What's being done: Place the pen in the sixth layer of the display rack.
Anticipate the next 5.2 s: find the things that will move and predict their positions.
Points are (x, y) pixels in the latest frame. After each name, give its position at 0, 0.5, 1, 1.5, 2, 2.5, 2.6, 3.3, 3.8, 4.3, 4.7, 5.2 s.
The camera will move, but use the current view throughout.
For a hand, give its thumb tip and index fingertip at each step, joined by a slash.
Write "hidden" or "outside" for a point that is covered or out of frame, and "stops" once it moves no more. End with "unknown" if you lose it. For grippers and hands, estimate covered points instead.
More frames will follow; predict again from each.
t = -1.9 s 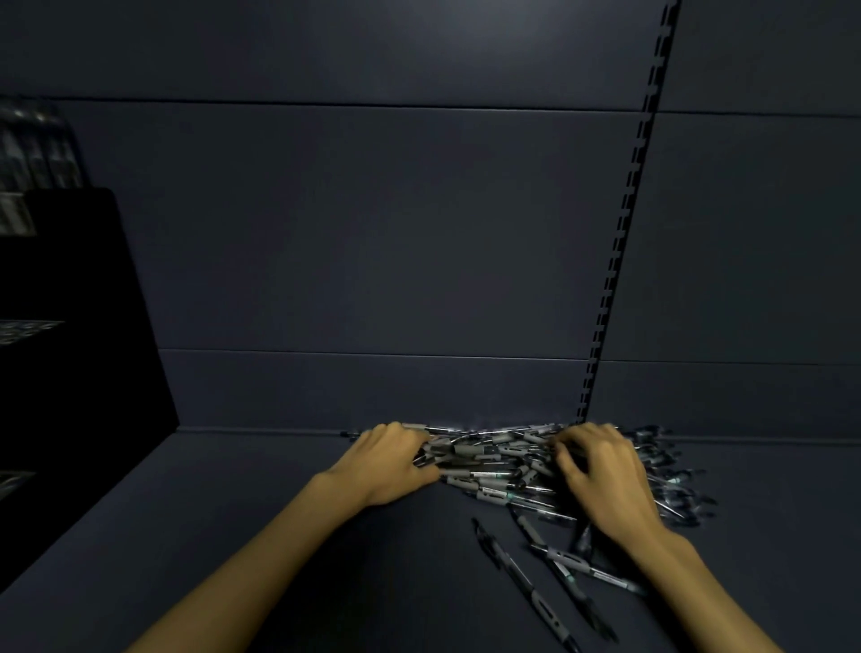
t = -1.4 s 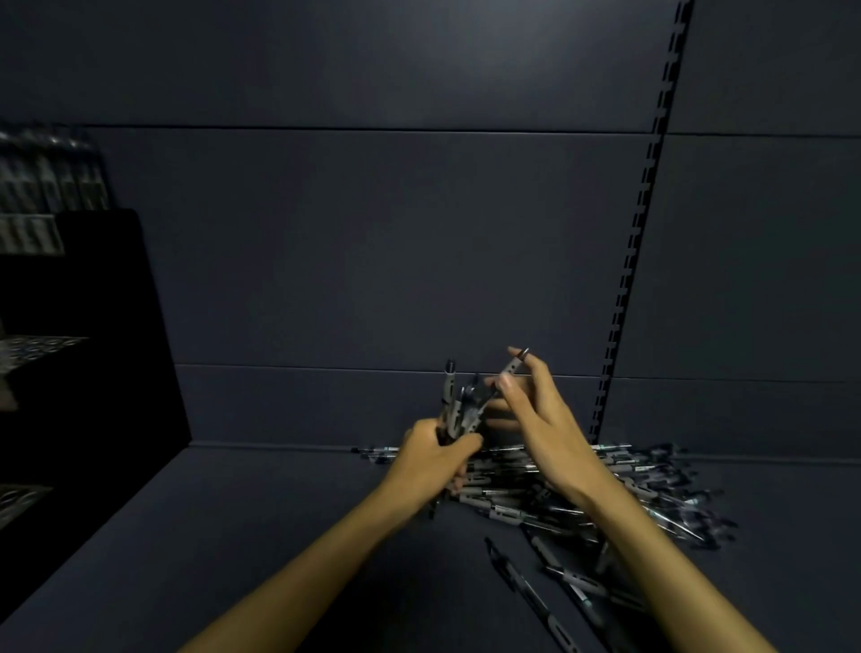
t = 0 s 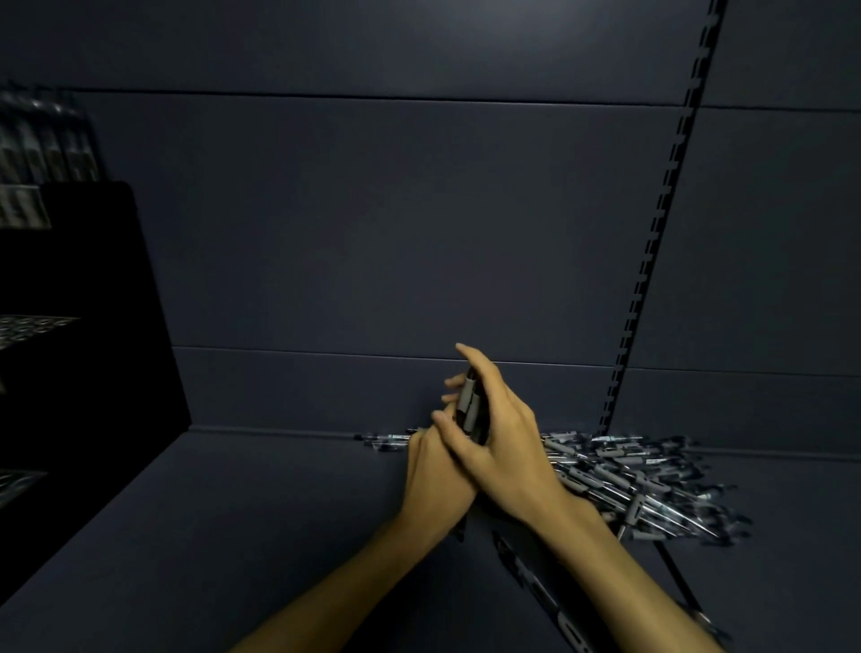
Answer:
bunch of grey-grip gel pens: (467, 424) (461, 424) (457, 436) (428, 420) (312, 411) (194, 398) (173, 389) outside outside outside outside outside
right hand: (437, 415)/(459, 343) (459, 404)/(448, 364) (443, 424)/(435, 410) (450, 418)/(456, 416) (307, 423)/(308, 446) (190, 398)/(193, 419) (147, 399)/(162, 412) outside outside outside outside/(19, 282) outside

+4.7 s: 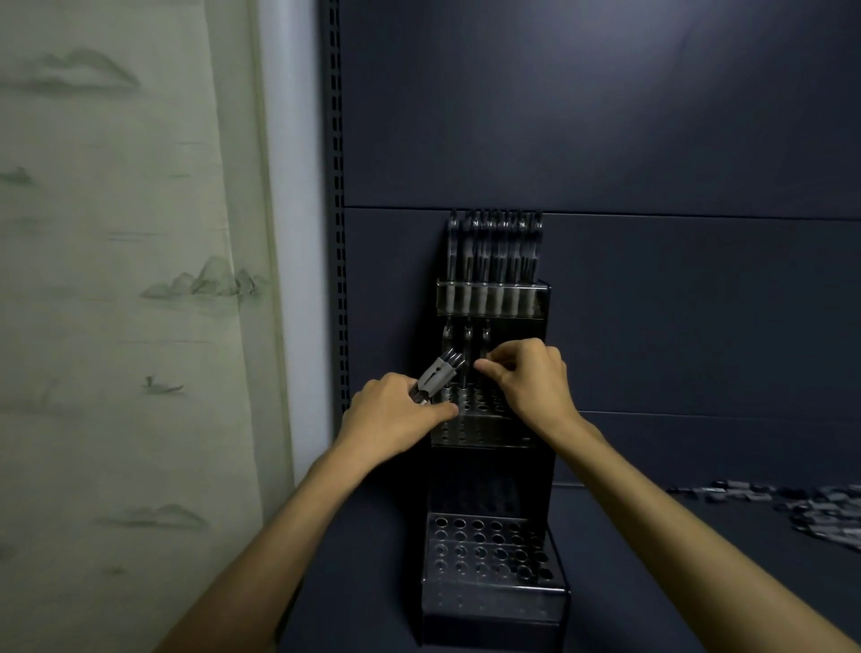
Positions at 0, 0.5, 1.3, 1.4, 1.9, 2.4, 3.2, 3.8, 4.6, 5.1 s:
bunch of grey-grip gel pens: (435, 378) (442, 375) (455, 368) (452, 366) (437, 365) (432, 370) (441, 385) stops
clear gel pen with grey grip: hidden hidden hidden hidden (520, 323) (503, 344) hidden hidden hidden (503, 352)
clear gel pen with grey grip: hidden hidden hidden hidden hidden hidden hidden (469, 370) (523, 334) (531, 330)
left hand: (460, 402)/(422, 418) (471, 396)/(438, 401) (470, 402)/(450, 403) (473, 403)/(454, 403) (458, 407)/(421, 405) (451, 414)/(419, 410) (455, 415)/(432, 413) (462, 408)/(440, 411) (454, 401)/(433, 408) (449, 406)/(432, 417)
right hand: (476, 359)/(487, 356) (448, 365)/(461, 383) (478, 401)/(466, 384) (483, 402)/(467, 381) (516, 315)/(525, 306) (494, 341)/(504, 334) (466, 347)/(462, 332) (484, 370)/(468, 359) (518, 351)/(510, 335) (518, 331)/(527, 323)

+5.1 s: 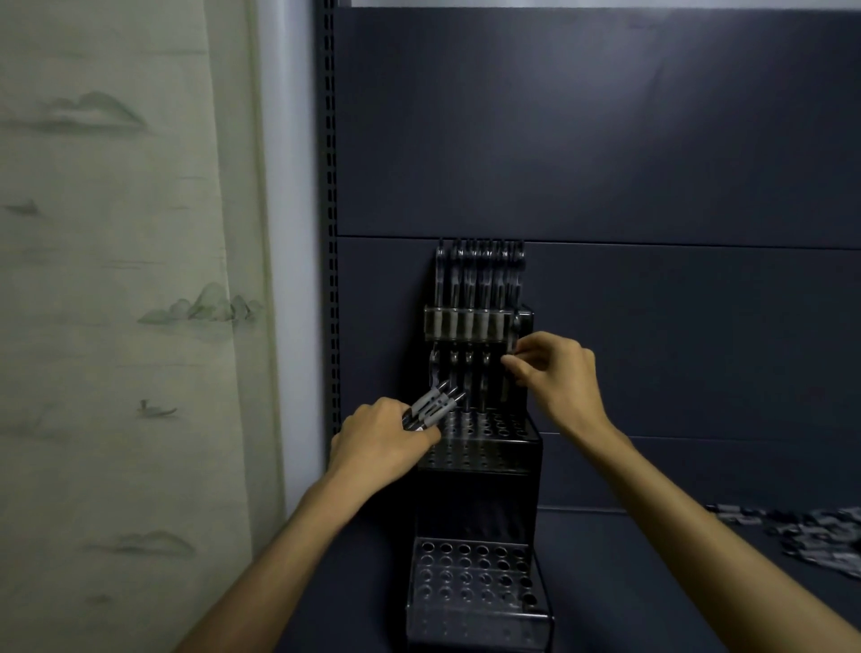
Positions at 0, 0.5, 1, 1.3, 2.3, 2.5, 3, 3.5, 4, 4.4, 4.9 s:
clear gel pen with grey grip: (510, 357) (501, 369) (500, 384) (500, 376) stops
clear gel pen with grey grip: hidden hidden hidden hidden (445, 425) (445, 425) (531, 347) (522, 360) (519, 365) (513, 372) (518, 385)
left hand: (435, 429)/(419, 441) (436, 428)/(410, 444) (437, 428)/(406, 447) (438, 428)/(414, 440) (442, 427)/(436, 424) (446, 424)/(436, 426) (435, 425)/(419, 438) (435, 425)/(419, 439) (434, 426)/(418, 442) (432, 428)/(415, 443) (431, 437)/(415, 452)
right hand: (503, 356)/(511, 348) (495, 369)/(504, 362) (494, 394)/(503, 399) (488, 382)/(489, 394) (461, 426)/(449, 418) (459, 425)/(451, 421) (526, 348)/(531, 343) (519, 360)/(525, 355) (516, 363)/(523, 360) (510, 374)/(519, 374) (511, 396)/(521, 398)

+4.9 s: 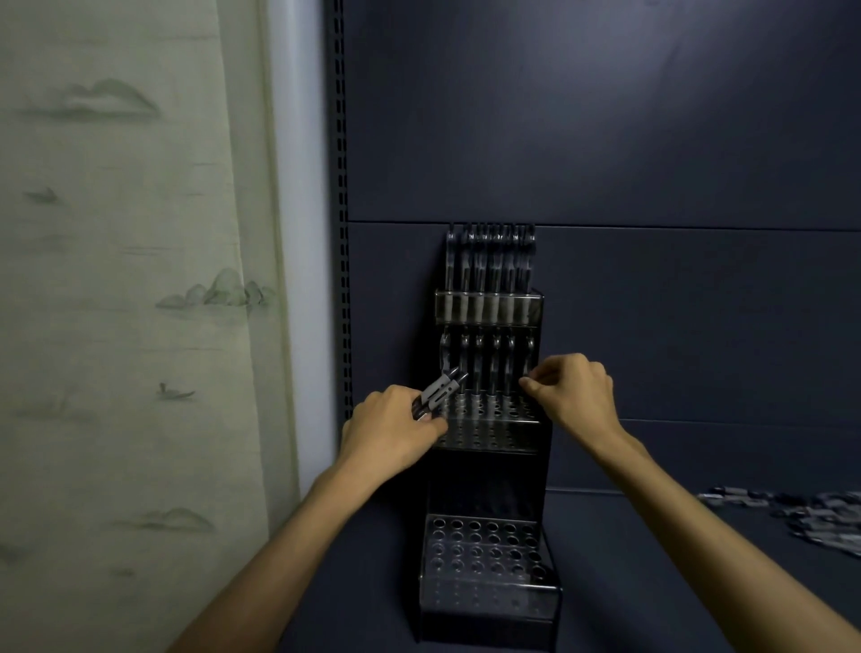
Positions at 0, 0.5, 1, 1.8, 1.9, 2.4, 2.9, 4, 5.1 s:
bunch of grey-grip gel pens: (435, 396) (426, 414) (419, 413) hidden hidden hidden hidden hidden hidden
clear gel pen with grey grip: hidden hidden (427, 411) (458, 343) (455, 344) (448, 353) (450, 353) (445, 370) (445, 365)
left hand: (442, 418)/(427, 432) (444, 420)/(425, 429) (431, 413)/(421, 429) (416, 419)/(390, 435) (417, 419)/(388, 437) (439, 406)/(390, 436) (440, 406)/(387, 434) (438, 409)/(390, 440) (420, 400)/(402, 408)
right hand: (521, 378)/(530, 381) (429, 405)/(422, 397) (437, 413)/(425, 404) (455, 342)/(464, 339) (454, 340)/(462, 337) (445, 351)/(452, 345) (446, 352)/(453, 347) (438, 379)/(448, 380) (403, 408)/(398, 401)

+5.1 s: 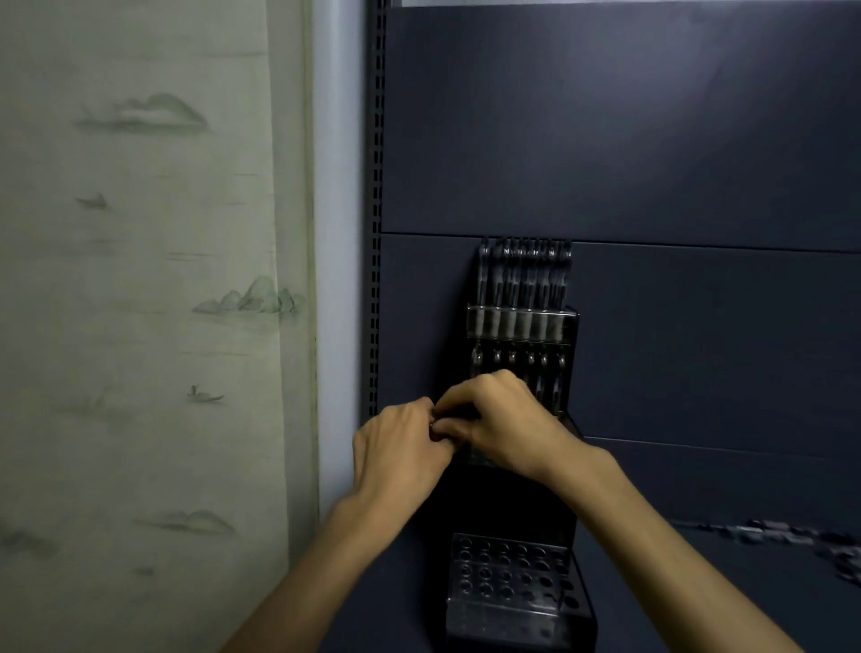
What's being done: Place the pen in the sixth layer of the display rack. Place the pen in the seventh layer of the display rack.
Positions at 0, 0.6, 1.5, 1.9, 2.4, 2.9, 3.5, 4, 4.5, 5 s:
clear gel pen with grey grip: hidden (482, 399) (500, 374) (496, 371) (491, 387) (495, 386) (495, 386) (495, 386) hidden hidden
left hand: (451, 415)/(434, 423) (466, 422)/(420, 437) (466, 422)/(428, 441) (466, 422)/(430, 443) (465, 423)/(430, 447) (502, 430)/(473, 449) (798, 519)/(793, 518) outside outside outside
right hand: (434, 422)/(429, 415) (499, 395)/(487, 390) (498, 379)/(501, 373) (493, 380)/(497, 373) (482, 403)/(492, 399) (551, 416)/(553, 410) (814, 545)/(809, 540) outside outside outside

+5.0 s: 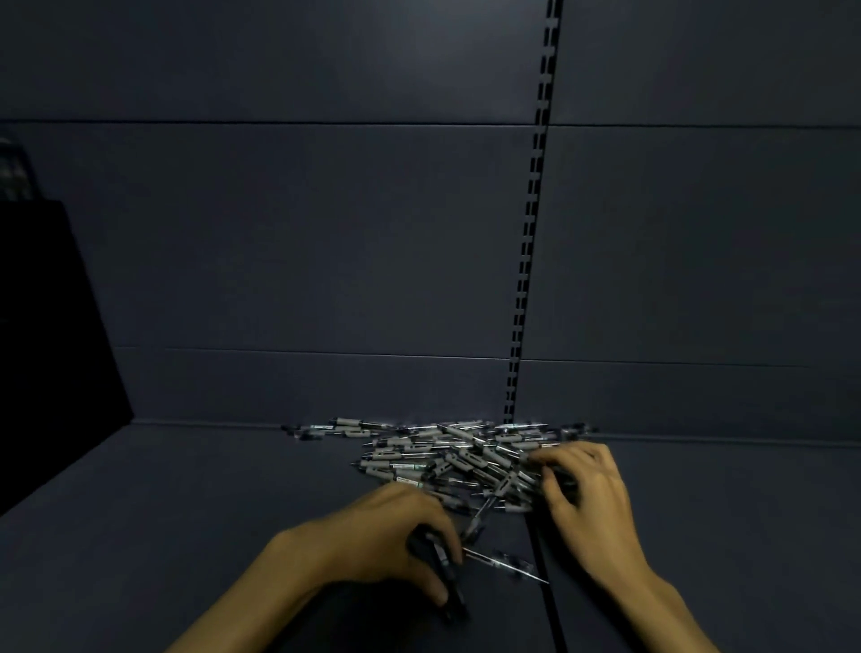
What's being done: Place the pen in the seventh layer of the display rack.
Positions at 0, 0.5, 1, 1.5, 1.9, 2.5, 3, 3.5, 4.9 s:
bunch of grey-grip gel pens: (441, 565) (441, 574) (448, 535) (450, 438) (460, 413) (454, 426) (487, 508) (493, 520) (473, 446)
left hand: (450, 591)/(468, 548) (445, 577)/(458, 552) (452, 547)/(442, 538) (449, 453)/(445, 450) (497, 427)/(470, 412) (472, 420)/(468, 431) (493, 532)/(468, 524) (501, 515)/(489, 505) (519, 466)/(493, 458)
right hand: (543, 476)/(525, 464) (491, 512)/(476, 485) (514, 481)/(507, 456) (507, 451)/(508, 444) (469, 444)/(462, 438) (515, 437)/(501, 437) (563, 425)/(546, 424) (572, 423)/(555, 422) (495, 352)/(474, 331)

